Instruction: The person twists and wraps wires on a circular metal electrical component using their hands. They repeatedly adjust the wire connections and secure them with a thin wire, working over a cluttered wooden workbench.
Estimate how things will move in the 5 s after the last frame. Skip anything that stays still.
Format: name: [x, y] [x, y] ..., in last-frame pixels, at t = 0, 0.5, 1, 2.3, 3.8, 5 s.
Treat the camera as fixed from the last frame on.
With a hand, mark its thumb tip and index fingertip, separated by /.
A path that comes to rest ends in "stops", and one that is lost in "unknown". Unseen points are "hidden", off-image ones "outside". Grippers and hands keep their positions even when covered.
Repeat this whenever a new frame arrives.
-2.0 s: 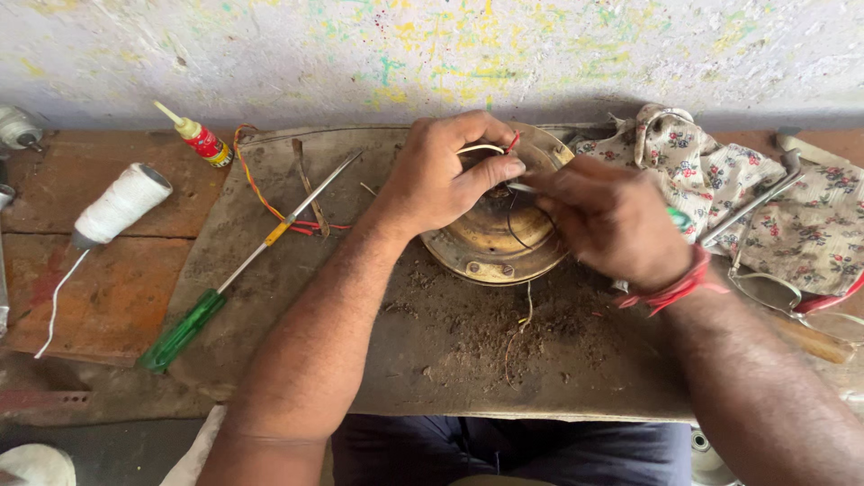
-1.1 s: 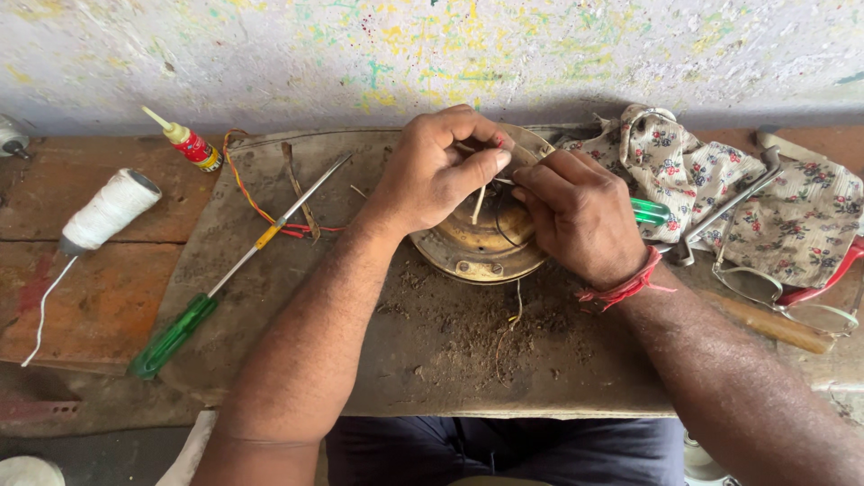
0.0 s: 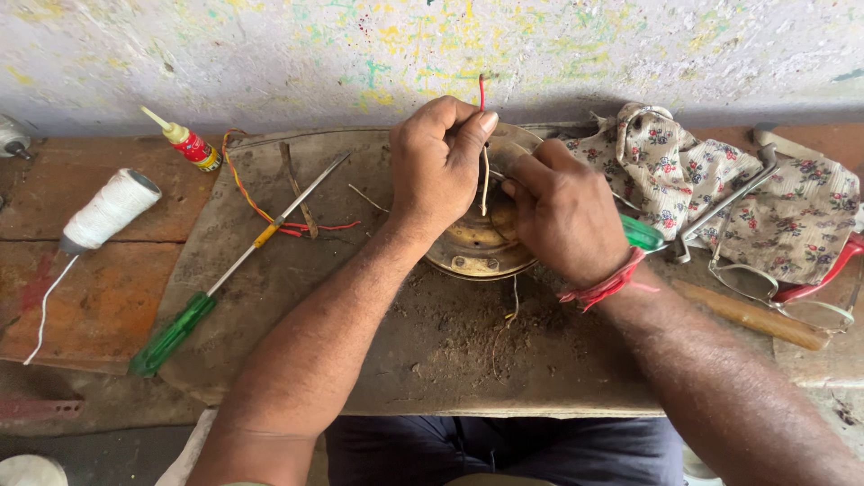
short green-handled screwdriver: [583, 209] [580, 207] [582, 205] [669, 179] [697, 197] [697, 197]
red and cream lead wires: [483, 128] [480, 126] [483, 130] [499, 145] [492, 113] [502, 112]
thin black wire: [494, 227] [494, 227] [494, 227] [494, 227] [517, 175] [539, 172]
left hand: [490, 113]/[480, 128] [490, 116]/[471, 128] [492, 127]/[484, 129] [497, 150]/[509, 140] [486, 140]/[475, 145] [539, 176]/[529, 179]
right hand: [510, 186]/[509, 172] [509, 186]/[515, 183] [505, 186]/[514, 183] [594, 135]/[592, 140] [548, 169]/[554, 167] [557, 168]/[551, 169]

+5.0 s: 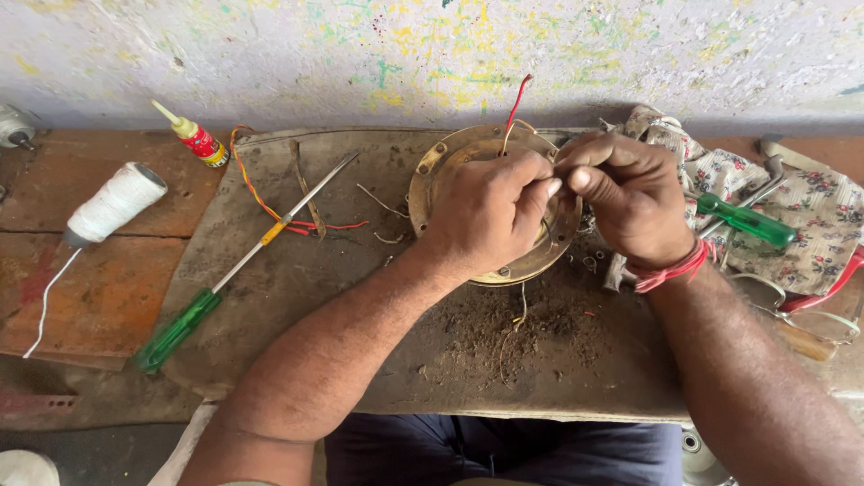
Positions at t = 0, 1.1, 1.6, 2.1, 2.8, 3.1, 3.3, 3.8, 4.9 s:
thin black wire: [556, 175] [547, 180] [539, 188] [519, 187] [524, 192] [522, 192] [522, 190] [523, 195] [521, 229]
left hand: [554, 179]/[544, 182] [541, 181]/[530, 181] [528, 184]/[516, 181] [512, 190]/[497, 189] [515, 191]/[499, 193] [510, 165]/[483, 178] [513, 158]/[509, 137] [516, 150]/[511, 138] [516, 147]/[513, 137]
right hand: [572, 172]/[566, 172] [565, 194]/[567, 165] [534, 194]/[535, 183] [539, 199]/[530, 193] [522, 205]/[531, 201] [529, 198]/[535, 188] [533, 196]/[532, 189] [545, 197]/[532, 186] [513, 199]/[521, 183]

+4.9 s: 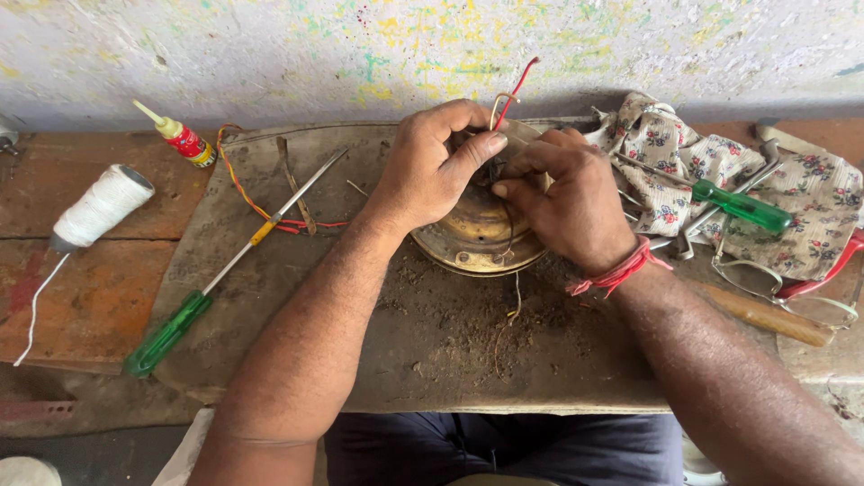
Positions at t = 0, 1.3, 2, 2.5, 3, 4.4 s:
red and cream lead wires: [506, 105] [497, 134] [499, 103] [493, 113] [491, 103] [503, 103]
thin black wire: [509, 221] [502, 217] [503, 218] [501, 214] [514, 220] [496, 181]
left hand: [501, 139]/[498, 129] [503, 142]/[491, 135] [499, 130]/[480, 133] [481, 127]/[469, 142] [482, 118]/[467, 132] [492, 145]/[482, 133]

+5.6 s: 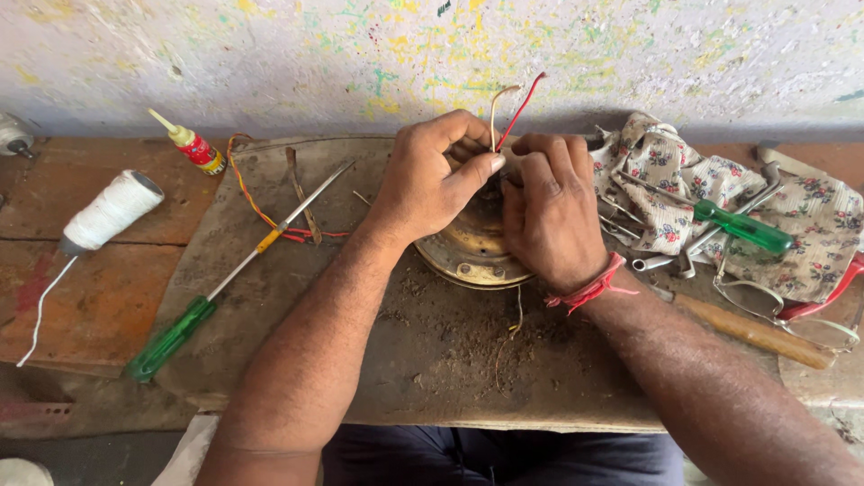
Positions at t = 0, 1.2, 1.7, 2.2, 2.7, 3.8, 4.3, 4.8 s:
red and cream lead wires: [504, 116] [486, 129] [516, 139] [489, 103] [504, 118] [490, 108] [483, 106] [482, 109]
thin black wire: [502, 196] [528, 222] [534, 224] [512, 188] [503, 198] [501, 193] stops
left hand: [499, 157]/[493, 146] [496, 168]/[503, 156] [503, 150]/[488, 159] [493, 131]/[472, 140] [494, 132]/[480, 140] stops
right hand: [514, 186]/[514, 160] [545, 185]/[544, 187] [535, 198]/[537, 197] [522, 197]/[528, 187] [510, 209]/[511, 195] [507, 197]/[511, 184] [509, 188]/[514, 174] [505, 187]/[515, 179]

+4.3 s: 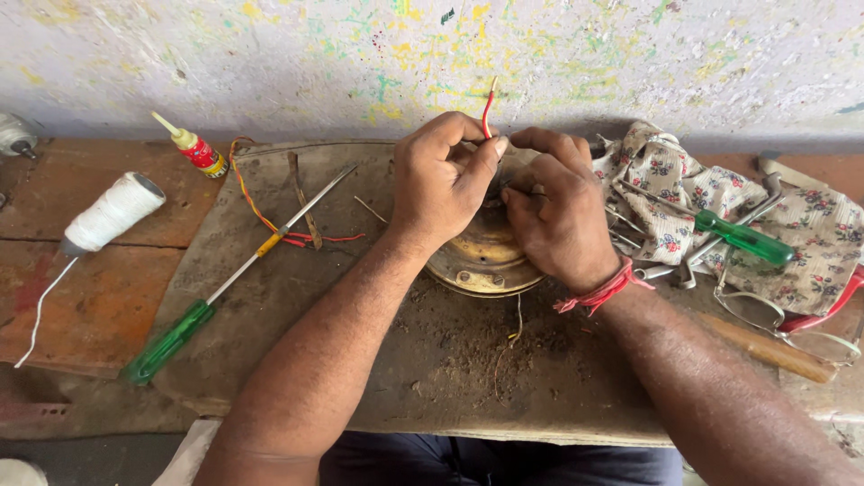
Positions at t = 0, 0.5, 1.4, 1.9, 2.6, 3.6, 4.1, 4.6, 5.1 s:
red and cream lead wires: [487, 113] [486, 117] [490, 131] [500, 129] stops
thin black wire: [502, 197] [500, 195] [518, 212] [510, 245] [512, 245] [544, 207] [535, 211] [527, 206] [532, 214]
left hand: [499, 138]/[485, 141] [500, 140]/[488, 146] [513, 183]/[505, 164] [515, 184]/[500, 167] [516, 187]/[505, 168] [530, 206]/[537, 194] [530, 213]/[530, 199] [515, 179]/[512, 178] [530, 211]/[508, 214]
right hand: [512, 195]/[517, 181] [508, 193]/[517, 186] [535, 222]/[525, 213] [552, 224]/[542, 212] [527, 275]/[504, 266] [532, 219]/[532, 215] [537, 225]/[550, 209] [539, 221]/[558, 204] [530, 231]/[549, 211]

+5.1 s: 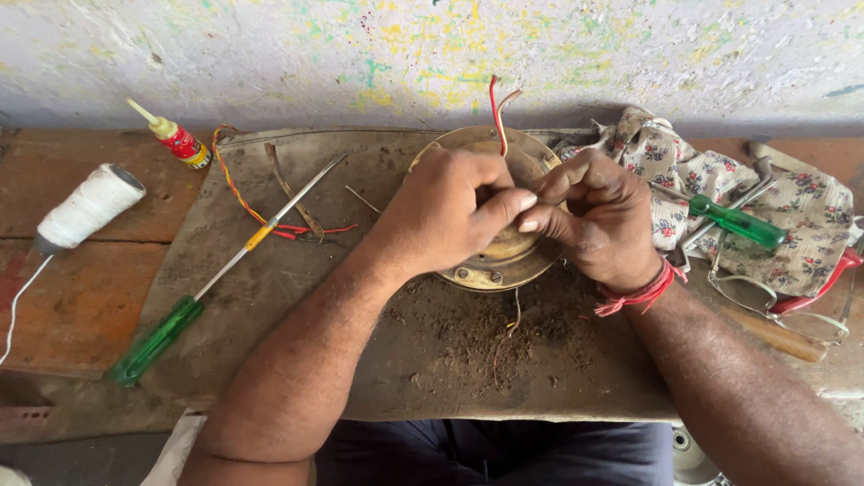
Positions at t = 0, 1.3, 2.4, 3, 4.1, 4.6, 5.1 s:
thin black wire: [529, 203] [515, 204] [509, 202] [508, 210] [507, 201] [500, 218] [510, 199]
left hand: [528, 200]/[505, 203] [513, 186]/[500, 181] [503, 193]/[489, 194] [503, 201]/[488, 200] [487, 157]/[493, 142] [501, 192]/[490, 174] [495, 202]/[484, 174]
right hand: [527, 220]/[547, 199] [517, 218]/[527, 208] [518, 212]/[518, 203] [509, 220]/[517, 210] [514, 213]/[518, 205] [526, 230]/[512, 225] [524, 208]/[527, 201]

